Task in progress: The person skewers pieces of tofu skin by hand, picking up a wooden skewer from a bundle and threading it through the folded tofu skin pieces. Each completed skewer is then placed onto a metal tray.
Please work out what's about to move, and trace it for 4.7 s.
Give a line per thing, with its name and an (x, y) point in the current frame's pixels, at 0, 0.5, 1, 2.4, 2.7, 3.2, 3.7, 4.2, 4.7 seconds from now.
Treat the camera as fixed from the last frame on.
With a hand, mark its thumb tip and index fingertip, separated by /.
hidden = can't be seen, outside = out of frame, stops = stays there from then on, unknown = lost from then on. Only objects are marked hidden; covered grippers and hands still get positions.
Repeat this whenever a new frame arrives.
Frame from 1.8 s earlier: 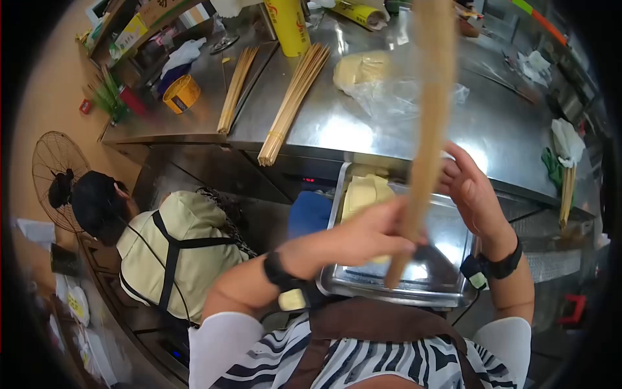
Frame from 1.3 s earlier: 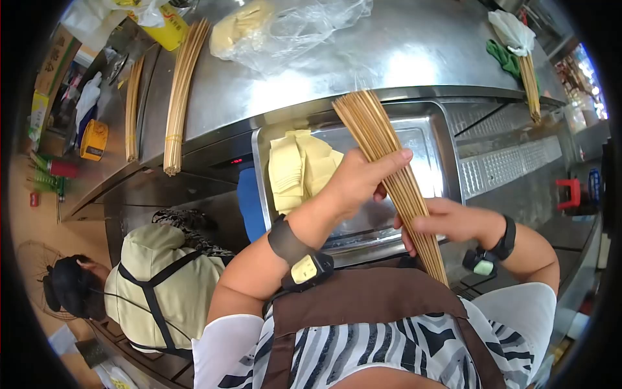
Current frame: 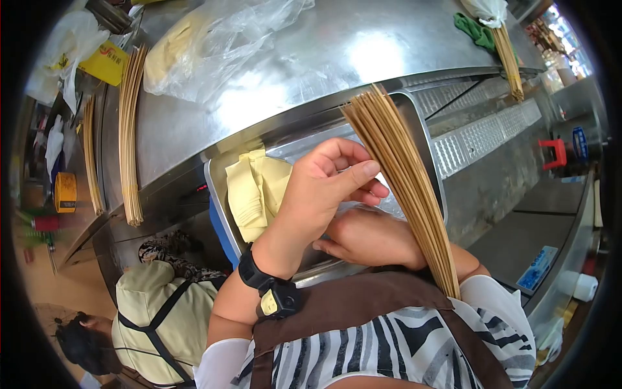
large bundle of wooden skewers: (412, 185) (430, 186) (432, 191) (439, 189) (437, 187) stops
single wooden skewer: hidden (369, 217) (371, 224) (388, 216) (380, 212) (377, 217) stops
folded tofu skin piece: hidden hidden (282, 184) (309, 160) (302, 154) (301, 162) (304, 161) (312, 158) (319, 166)
left hand: (373, 165)/(369, 159) (339, 197)/(334, 191) (278, 232)/(295, 212) (315, 178)/(314, 169) (297, 154)/(296, 152) (298, 158)/(297, 154) (303, 161)/(299, 157) (309, 166)/(290, 146) (307, 161)/(312, 149)
right hand: (324, 249)/(325, 233) (362, 187)/(349, 200) (360, 215)/(354, 212) (372, 203)/(366, 201) (370, 205)/(361, 205) (366, 211)/(358, 208) stops

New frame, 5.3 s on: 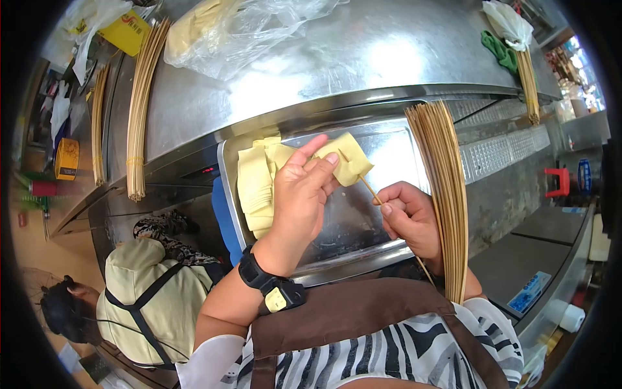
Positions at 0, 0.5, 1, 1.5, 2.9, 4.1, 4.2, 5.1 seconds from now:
large bundle of wooden skewers: (448, 196) (451, 197) (451, 196) (460, 195) (468, 195) (452, 197) stops
single wooden skewer: (389, 216) (395, 215) (400, 216) (404, 219) (418, 218) (411, 223) stops
single wooden skewer: hidden hidden hidden hidden (408, 206) (396, 216) stops
folded tofu skin piece: (345, 159) (356, 166) (370, 183) (374, 186) (392, 175) (385, 179) stops
folded tofu skin piece: hidden hidden hidden hidden hidden (328, 137) (330, 139) (349, 148)
left hand: (327, 154)/(329, 140) (355, 170)/(350, 154) (375, 199)/(372, 175) (375, 180)/(377, 172) (369, 168)/(359, 164) (310, 132)/(317, 126) (321, 133)/(321, 125) (334, 141)/(314, 118)
right hand: (382, 207)/(374, 204) (384, 206)/(397, 196) (388, 205)/(401, 196) (393, 213)/(397, 167) (406, 207)/(393, 220) (389, 215)/(381, 227) stops

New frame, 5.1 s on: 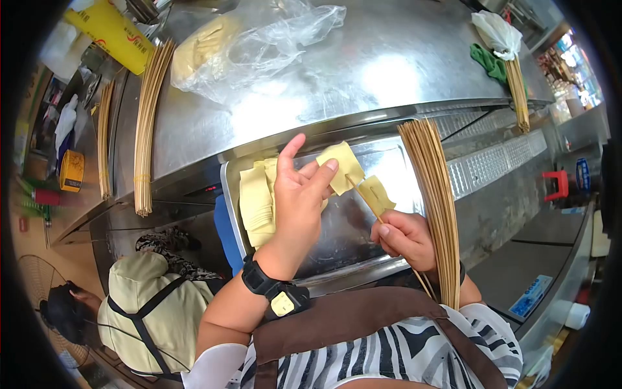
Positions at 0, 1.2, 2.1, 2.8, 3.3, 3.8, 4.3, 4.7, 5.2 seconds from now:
large bundle of wooden skewers: (437, 209) (439, 207) (443, 206) (451, 201) (446, 200) (428, 207) (444, 204) stops
single wooden skewer: (401, 234) (403, 232) (409, 229) hidden hidden hidden (407, 225) (413, 226) (414, 226)
single wooden skewer: (387, 229) (387, 226) (394, 225) (401, 224) (401, 226) (402, 227) (404, 228) (409, 227) (409, 228)
single wooden skewer: hidden hidden hidden hidden hidden (410, 204) (393, 220) stops
folded tofu skin piece: (375, 195) (376, 194) (386, 186) hidden hidden hidden (392, 179) (399, 180) (400, 180)
folded tofu skin piece: (341, 167) (347, 170) (368, 187) (374, 182) (373, 187) (378, 185) (384, 182) (391, 183) (392, 183)
left hand: (327, 161)/(309, 141) (333, 161)/(341, 152) (372, 195)/(373, 180) (372, 189)/(379, 187) (361, 175)/(366, 173) (395, 172)/(390, 173) (346, 180)/(339, 180) (337, 187)/(323, 178) (321, 172)/(312, 157)
right hand: (380, 227)/(376, 242) (382, 223)/(376, 238) (384, 223)/(387, 229) (385, 260)/(382, 253) (376, 260)/(374, 257) (367, 246)/(363, 240) (386, 218)/(380, 223) (386, 218)/(384, 225) (386, 217)/(385, 224)

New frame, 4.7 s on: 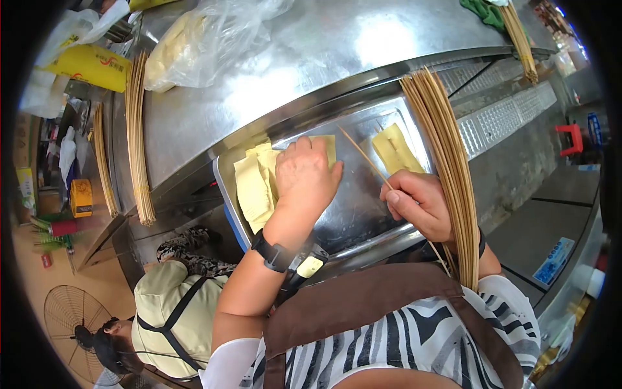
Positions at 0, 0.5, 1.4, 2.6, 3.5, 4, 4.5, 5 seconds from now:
single wooden skewer: (398, 197) (399, 197) (404, 194) (408, 190) (416, 192) (410, 193) (407, 192) (402, 193)
folded tofu skin piece: (399, 149) (401, 148) (405, 147) (406, 141) (409, 140) (403, 144) (400, 143) (396, 145)
folded tofu skin piece: (391, 153) (392, 152) (396, 150) (398, 145) (401, 143) (394, 148) (392, 147) (388, 149)
folded tofu skin piece: (321, 149) (316, 147) (332, 143) (354, 172) (386, 183) (378, 183) (368, 170) (366, 169)
left hand: (337, 164)/(319, 156) (317, 150)/(305, 136) (322, 142)/(318, 140) (342, 162)/(338, 151) (371, 166)/(375, 162) (365, 176)/(369, 167) (353, 156)/(359, 154) (351, 152)/(359, 154)
right hand: (390, 194)/(389, 201) (389, 193)/(390, 200) (393, 191)/(393, 197) (396, 187)/(396, 181) (399, 186)/(403, 178) (393, 186)/(397, 180) (390, 190)/(393, 181) (388, 194)/(390, 184)

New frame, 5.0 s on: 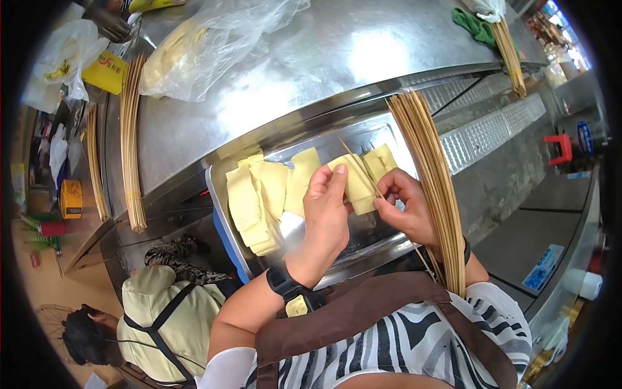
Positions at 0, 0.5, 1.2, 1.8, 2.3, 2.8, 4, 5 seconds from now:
single wooden skewer: (389, 205) (395, 205) (399, 203) (375, 217) stops
folded tofu skin piece: (383, 159) (387, 157) (392, 156) (374, 174) stops
folded tofu skin piece: (375, 163) (379, 160) (384, 159) (366, 178) stops
folded tofu skin piece: (354, 182) (364, 189) (355, 187) (307, 157) (306, 153) (315, 158) (322, 157) (333, 164)
left hand: (340, 166)/(347, 167) (355, 173)/(358, 169) (351, 184)/(352, 178) (305, 152)/(306, 150) (309, 158)/(307, 142) (308, 156)/(295, 131) (312, 158)/(306, 137) (315, 154)/(318, 136)
right hand: (374, 206)/(377, 196) (380, 198)/(383, 192) (385, 197)/(386, 190) (366, 219)/(360, 214) stops

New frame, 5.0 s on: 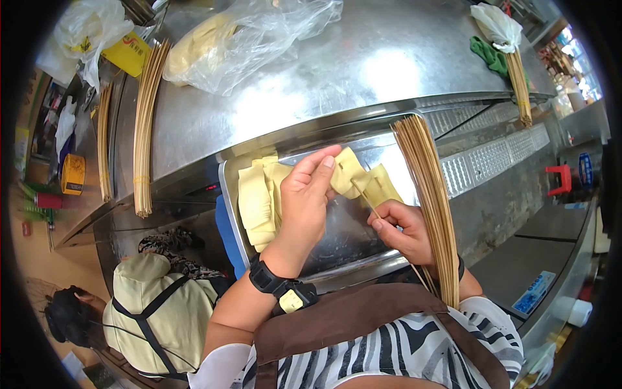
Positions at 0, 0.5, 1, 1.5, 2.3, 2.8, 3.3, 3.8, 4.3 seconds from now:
large bundle of wooden skewers: (434, 206) (434, 204) (442, 206) (444, 206) (441, 206) (447, 204) (430, 204) (458, 205) (448, 205)
single wooden skewer: (408, 230) hidden hidden hidden hidden hidden hidden (425, 219) (425, 218)
single wooden skewer: (404, 232) hidden hidden hidden hidden hidden hidden (420, 221) (420, 219)
single wooden skewer: (385, 225) (383, 222) (393, 222) (394, 224) (392, 222) (405, 223) (410, 223) (415, 223) (415, 221)
single wooden skewer: hidden hidden hidden hidden hidden hidden (413, 205) (396, 221) (396, 222)
folded tofu skin piece: (386, 185) (384, 183) (397, 180) (398, 180) (397, 179) (401, 177) (405, 175) (409, 173) (412, 175)
folded tofu skin piece: (379, 189) (378, 186) (390, 183) (391, 181) (391, 181) (395, 179) (400, 177) (405, 175) (408, 177)
folded tofu skin piece: (349, 173) (349, 174) (362, 177) (368, 183) (372, 191) (381, 180) (392, 194) (399, 179) (402, 179)
left hand: (334, 162)/(337, 145) (341, 167)/(340, 149) (357, 181)/(336, 156) (369, 195)/(368, 177) (361, 178)/(364, 167) (371, 179)/(370, 166) (393, 169)/(392, 160) (368, 184)/(369, 188) (328, 180)/(325, 164)
right hand: (374, 224)/(372, 224) (374, 222)/(370, 222) (381, 218)/(384, 222) (381, 218)/(388, 227) (380, 218)/(387, 226) (386, 239)/(384, 225) (369, 239)/(365, 234) (404, 209)/(390, 212) (391, 223)/(394, 227)

